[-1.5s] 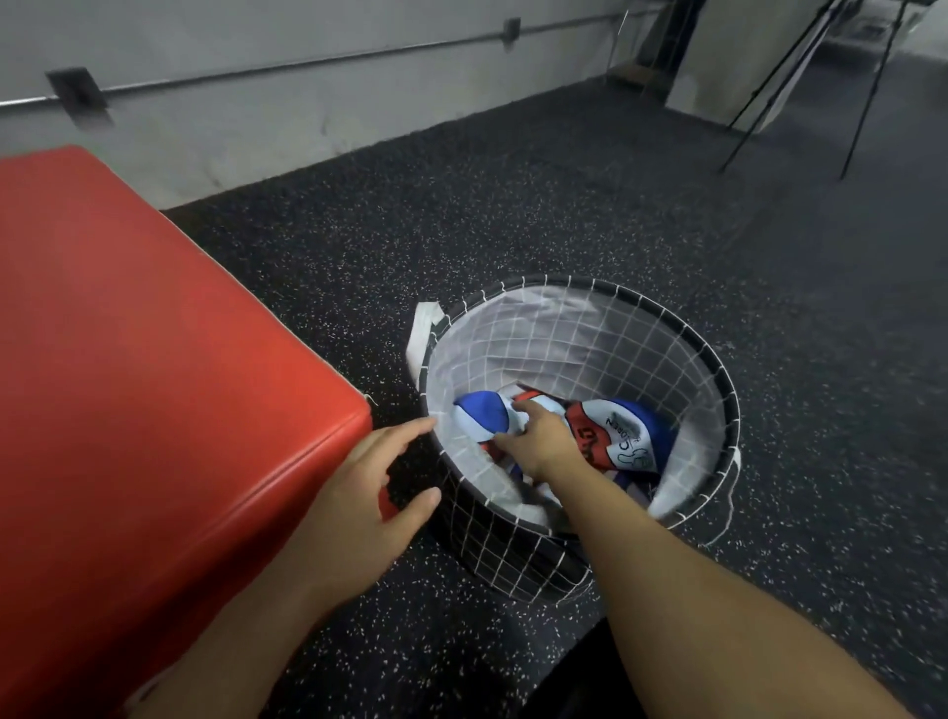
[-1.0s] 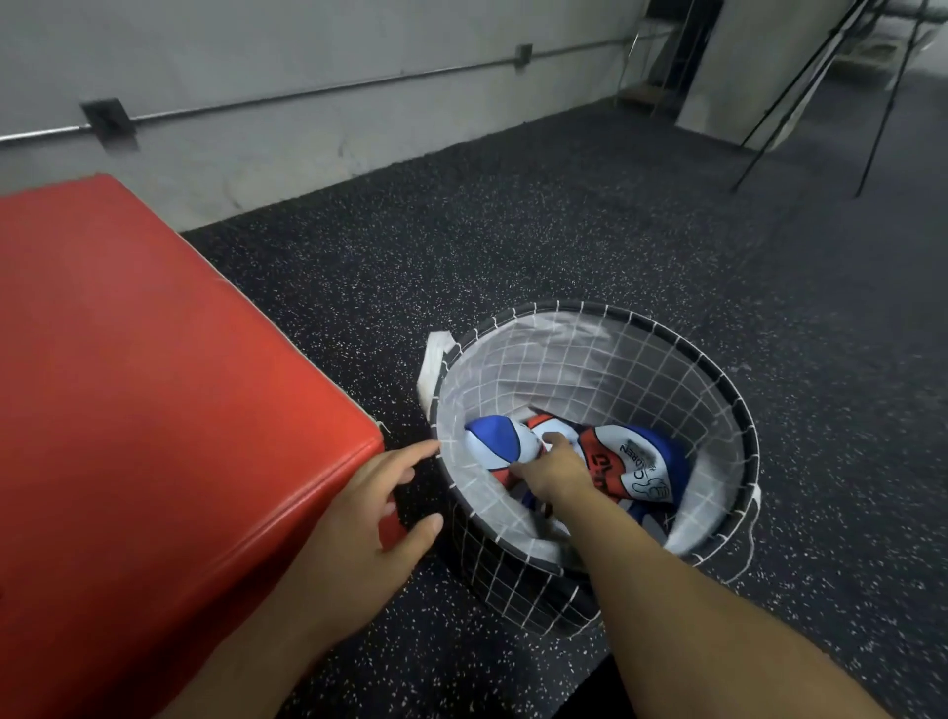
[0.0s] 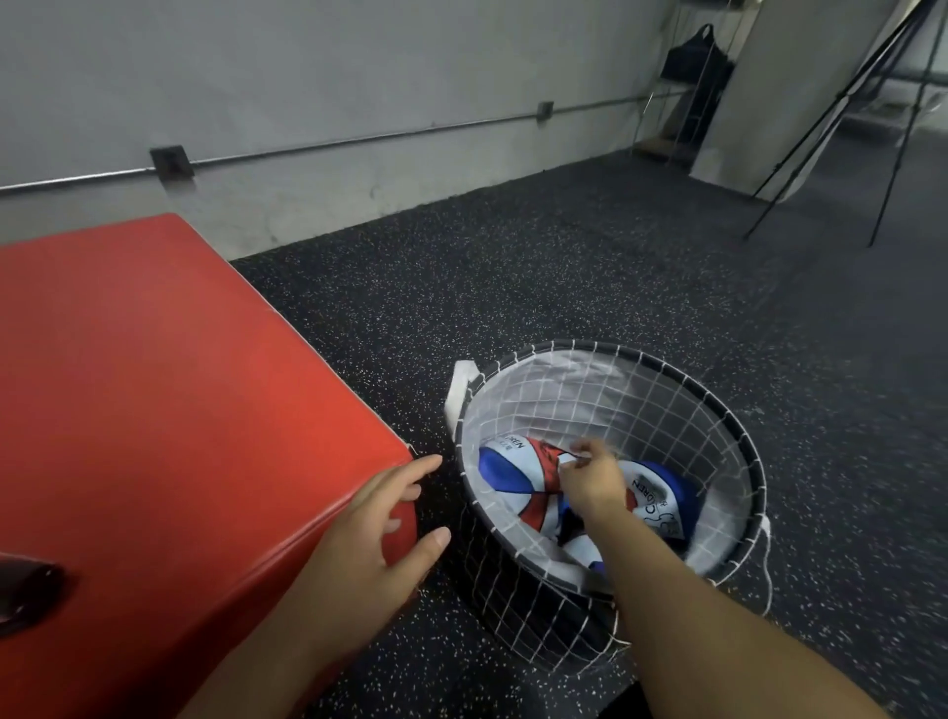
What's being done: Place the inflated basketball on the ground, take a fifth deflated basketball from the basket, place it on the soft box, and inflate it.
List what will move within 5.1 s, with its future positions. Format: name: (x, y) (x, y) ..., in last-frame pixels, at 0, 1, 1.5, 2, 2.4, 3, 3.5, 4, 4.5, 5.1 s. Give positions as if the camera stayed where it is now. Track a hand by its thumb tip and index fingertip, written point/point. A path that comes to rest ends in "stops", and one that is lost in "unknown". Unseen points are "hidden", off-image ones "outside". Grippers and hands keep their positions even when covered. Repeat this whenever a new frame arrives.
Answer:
soft red, white and blue mini basketball: (524, 471) (536, 472) (571, 411) (101, 410) outside hidden hidden outside outside outside
black hand pump with hose: (24, 590) (24, 590) (24, 590) (24, 590) (24, 590) (24, 590) outside outside outside outside
left hand: (450, 532)/(439, 450) (455, 531)/(451, 452) (362, 578)/(345, 455) outside unknown
right hand: (569, 473)/(570, 452) (563, 463)/(571, 444) (631, 405)/(637, 378) (246, 385)/(222, 331) outside outside outside outside outside outside

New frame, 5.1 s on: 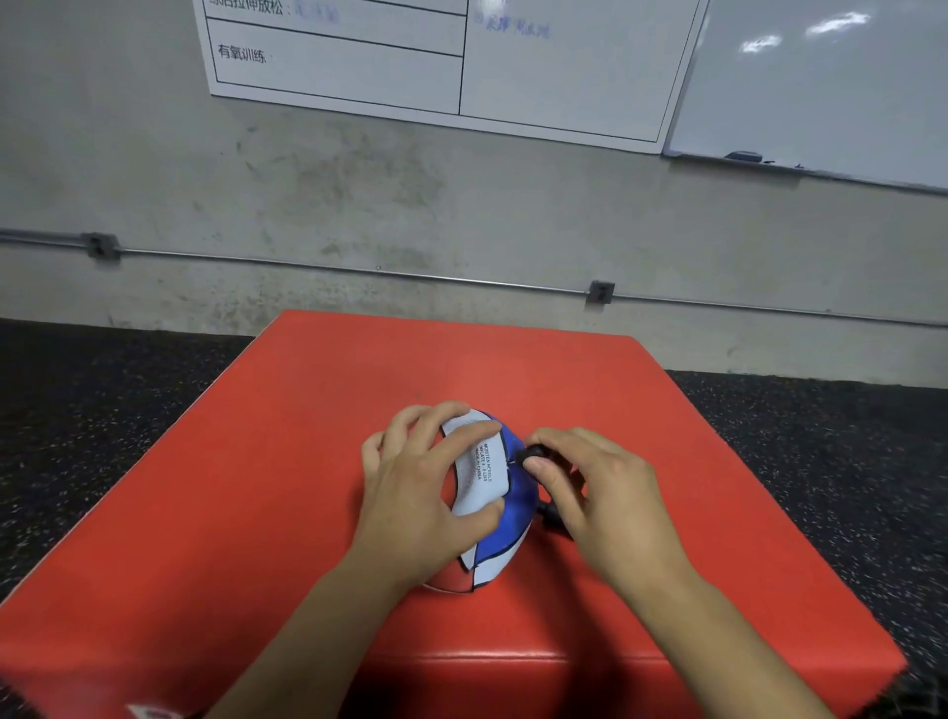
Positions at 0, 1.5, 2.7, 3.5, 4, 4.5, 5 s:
soft red, white and blue mini basketball: (477, 498) (469, 490) (469, 479) (504, 438) stops
black hand pump with hose: (560, 516) (606, 550) (602, 545) (695, 495) (704, 525) (684, 536) (709, 530)
left hand: (500, 504)/(495, 426) (496, 489)/(484, 406) (458, 529)/(459, 420) (506, 498)/(487, 413) (482, 502)/(478, 416) (650, 521)/(653, 456) (695, 537)/(718, 468)
right hand: (532, 457)/(523, 452) (577, 485)/(572, 459) (605, 549)/(599, 516) (666, 510)/(685, 493) (672, 530)/(689, 522) (660, 542)/(675, 539) (718, 534)/(699, 508)

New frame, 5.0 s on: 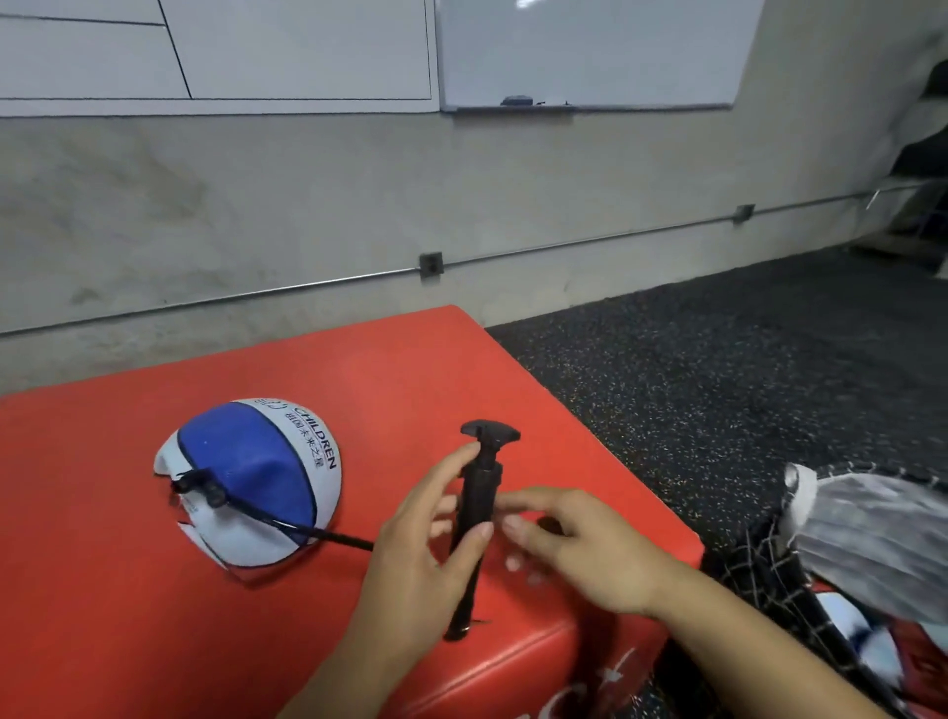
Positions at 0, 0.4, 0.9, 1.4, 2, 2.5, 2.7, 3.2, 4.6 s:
black hand pump with hose: (474, 528) (499, 542) (501, 521) (490, 526) (476, 607) (471, 583) (483, 589) (491, 601) (493, 600)
left hand: (485, 527)/(479, 449) (508, 549)/(513, 472) (498, 539)/(510, 470) (488, 548)/(491, 477) (463, 614)/(476, 526) (473, 589)/(474, 507) (477, 597)/(489, 513) (476, 611)/(494, 524) (477, 613)/(497, 527)
right hand: (502, 516)/(484, 492) (533, 468)/(510, 424) (589, 371)/(556, 348) (519, 463)/(493, 427) (571, 447)/(538, 398) (519, 501)/(491, 463) (566, 450)/(543, 410) (622, 425)/(592, 385) (602, 458)/(573, 421)

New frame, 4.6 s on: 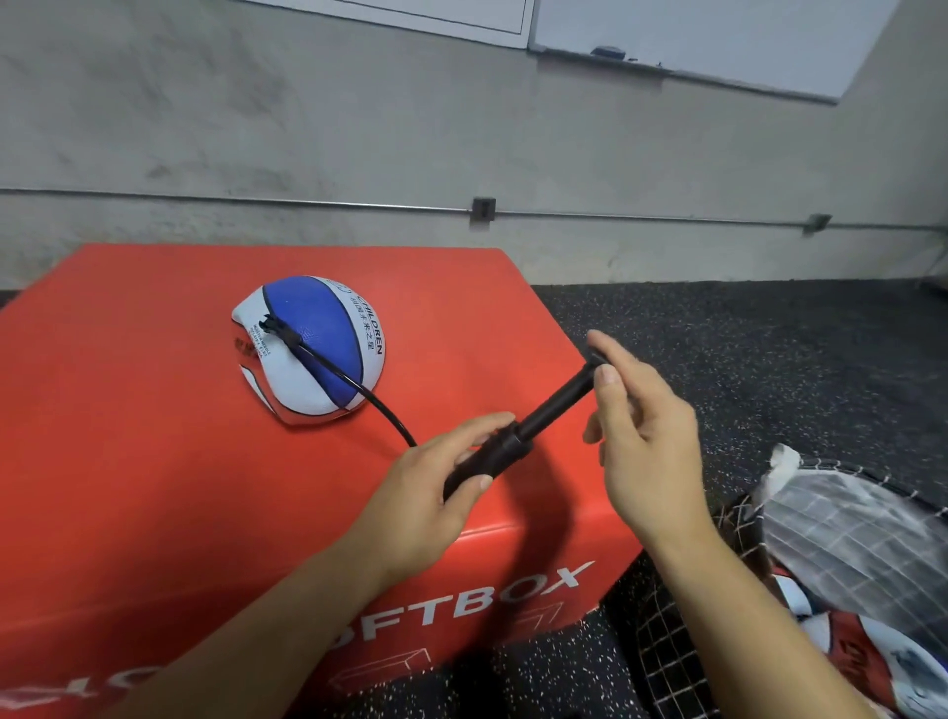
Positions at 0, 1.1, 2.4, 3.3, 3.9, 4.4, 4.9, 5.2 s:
black hand pump with hose: (495, 455) (498, 457) (500, 456) (482, 448) (494, 453) (459, 445) (486, 451) (501, 455)
left hand: (476, 478)/(507, 414) (478, 481)/(509, 417) (480, 480)/(511, 415) (477, 466)/(496, 406) (480, 476)/(505, 413) (460, 463)/(474, 398) (480, 470)/(501, 407) (488, 475)/(513, 413)
right hand: (609, 370)/(593, 336) (645, 355)/(634, 319) (622, 366)/(609, 332) (534, 398)/(521, 359) (635, 341)/(622, 308) (497, 402)/(490, 366) (560, 391)/(551, 356) (647, 355)/(638, 320)

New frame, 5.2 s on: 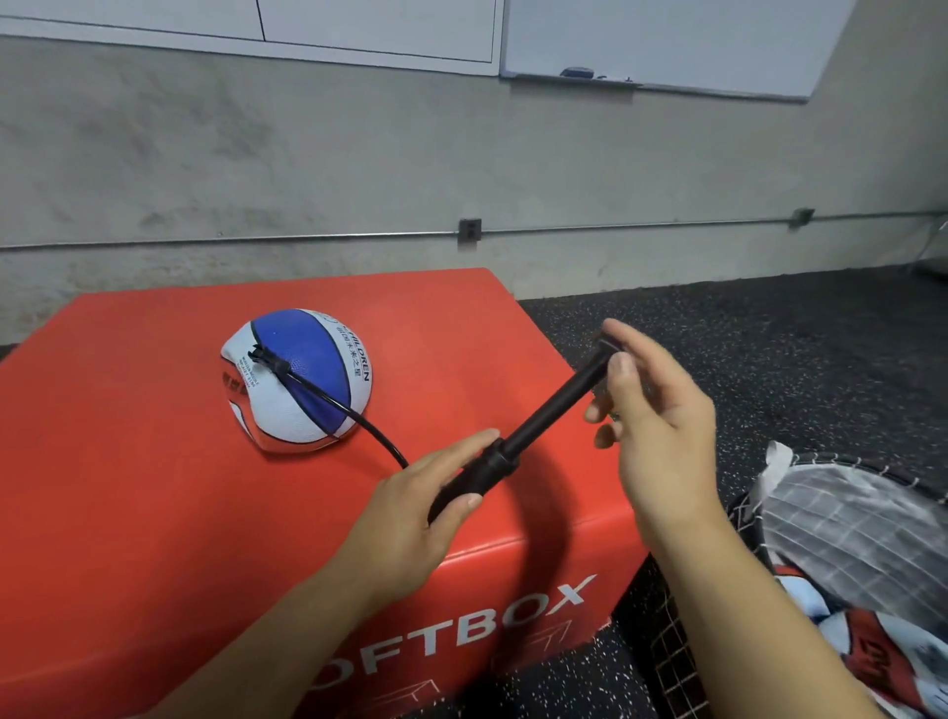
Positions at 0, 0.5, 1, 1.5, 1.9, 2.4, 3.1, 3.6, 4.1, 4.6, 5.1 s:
black hand pump with hose: (481, 473) (466, 469) (462, 467) (489, 477) (471, 471) (459, 472) (475, 477) (444, 467) (463, 470) (479, 477) (459, 468)
left hand: (472, 495)/(492, 430) (459, 492)/(477, 427) (461, 485)/(473, 420) (479, 499)/(501, 436) (461, 493)/(483, 427) (455, 499)/(471, 420) (460, 510)/(487, 430) (442, 499)/(454, 416) (452, 502)/(473, 420) (466, 506)/(491, 427) (452, 502)/(466, 419)
right hand: (616, 362)/(603, 329) (567, 370)/(544, 343) (508, 417)/(489, 389) (662, 356)/(642, 327) (549, 392)/(534, 367) (507, 420)/(493, 389) (628, 349)/(614, 318) (493, 405)/(476, 379) (542, 385)/(528, 359) (637, 353)/(625, 324) (511, 411)/(498, 386)

